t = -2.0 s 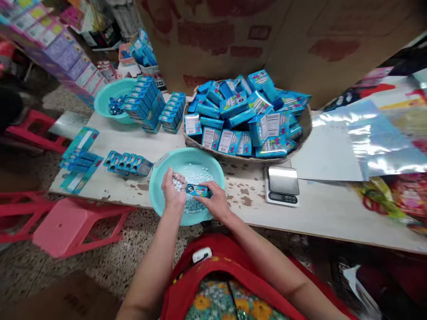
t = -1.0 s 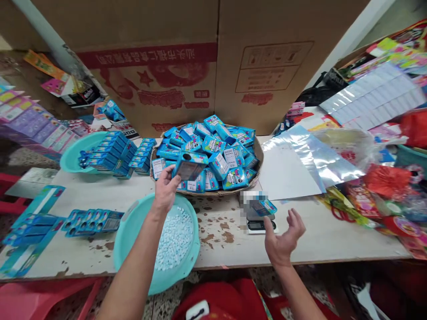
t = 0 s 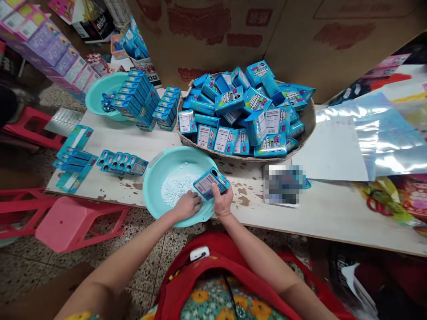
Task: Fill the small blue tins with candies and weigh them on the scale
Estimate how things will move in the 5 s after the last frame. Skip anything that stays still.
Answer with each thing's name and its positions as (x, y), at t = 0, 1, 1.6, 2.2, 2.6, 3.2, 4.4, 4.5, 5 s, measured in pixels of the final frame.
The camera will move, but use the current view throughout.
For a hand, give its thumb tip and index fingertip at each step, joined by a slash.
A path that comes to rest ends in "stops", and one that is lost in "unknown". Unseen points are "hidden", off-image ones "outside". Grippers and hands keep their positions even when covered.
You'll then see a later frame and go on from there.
small blue candy tin: (211, 184) (211, 183) (185, 195) (184, 191) (185, 192) (198, 185) (194, 190) (188, 195) (185, 192)
right hand: (212, 185)/(217, 182) (209, 186)/(216, 181) (182, 200)/(183, 190) (182, 198)/(184, 187) (182, 198)/(183, 187) (194, 192)/(196, 181) (192, 195)/(195, 186) (187, 199)/(189, 191) (179, 199)/(182, 189)

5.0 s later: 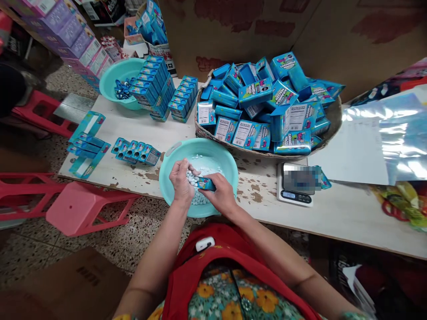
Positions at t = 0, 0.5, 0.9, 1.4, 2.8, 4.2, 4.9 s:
small blue candy tin: (312, 179) (312, 179) (312, 179) (312, 179) (312, 179) (312, 179) (319, 173)
small blue candy tin: (205, 184) (205, 184) (207, 185) (220, 181) (208, 186) (271, 196) (268, 196)
left hand: (186, 161)/(187, 169) (187, 159)/(190, 166) (186, 160)/(190, 162) (187, 170)/(186, 170) (185, 163)/(190, 172) (208, 183)/(208, 181) (204, 170)/(205, 177)
right hand: (200, 191)/(203, 181) (202, 190)/(205, 179) (203, 189)/(206, 178) (216, 187)/(222, 176) (205, 192)/(208, 182) (274, 201)/(279, 193) (321, 176)/(329, 172)

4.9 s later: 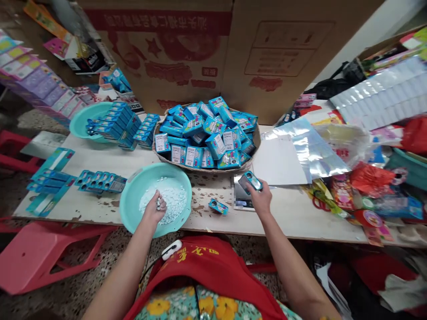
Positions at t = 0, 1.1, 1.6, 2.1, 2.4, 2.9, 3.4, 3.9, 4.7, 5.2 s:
small blue candy tin: (252, 181) (173, 194) (251, 185) (248, 187) stops
left hand: (159, 191)/(159, 197) (141, 171)/(149, 182) (162, 206)/(162, 205) (159, 204)/(160, 200) (161, 203)/(162, 200) (162, 205)/(162, 201) (163, 204)/(162, 201) (164, 207)/(163, 203) (163, 205)/(164, 204) (163, 202)/(165, 200)
right hand: (245, 184)/(254, 180) (171, 202)/(172, 192) (247, 187)/(253, 183) (269, 204)/(275, 200) (267, 219)/(271, 215) (265, 222)/(268, 218) (265, 220)/(267, 217) (264, 215)/(266, 213) stops

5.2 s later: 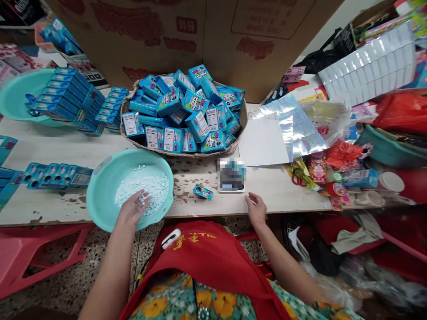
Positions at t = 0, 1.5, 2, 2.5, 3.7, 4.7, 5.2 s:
small blue candy tin: (234, 171) (227, 167) hidden hidden (59, 197) stops
small blue candy tin: (203, 192) (203, 192) (203, 192) (210, 189) (229, 165) (236, 167) (154, 194)
left hand: (142, 194)/(144, 191) (150, 198)/(143, 183) unknown
right hand: (247, 196)/(249, 194) (219, 174)/(225, 166) (208, 182)/(214, 170) (210, 193)/(217, 187) (163, 205)/(168, 210) (232, 169)/(243, 162) (151, 199)/(154, 188)

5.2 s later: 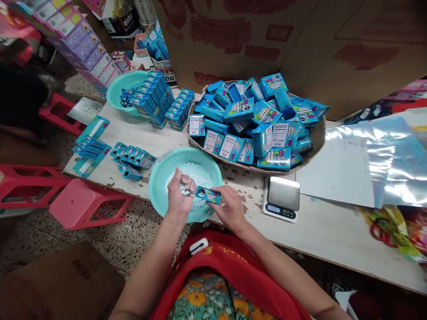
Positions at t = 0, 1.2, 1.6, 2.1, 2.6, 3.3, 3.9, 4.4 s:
small blue candy tin: (208, 196) (291, 192) (289, 192) (289, 192) (289, 192) (262, 188) (204, 184) (205, 184)
left hand: (179, 168)/(184, 183) (180, 194)/(185, 187) (182, 198)/(189, 189) (194, 194)/(194, 188) (197, 196)/(197, 191) (202, 185)/(203, 184) (181, 175)/(186, 175) unknown
right hand: (208, 200)/(211, 191) (292, 195)/(301, 190) (321, 212)/(326, 207) (329, 223)/(332, 222) (325, 228)/(330, 226) (261, 194)/(266, 183) (198, 192)/(198, 182) (199, 191)/(200, 181)

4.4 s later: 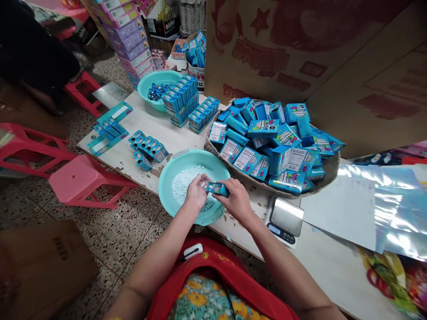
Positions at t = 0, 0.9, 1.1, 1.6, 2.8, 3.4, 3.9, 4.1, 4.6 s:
small blue candy tin: (217, 188) (271, 209) (279, 216) (308, 224) (303, 217) stops
right hand: (213, 194)/(216, 184) (271, 213)/(275, 204) (279, 220)/(284, 211) (313, 229)/(318, 225) unknown

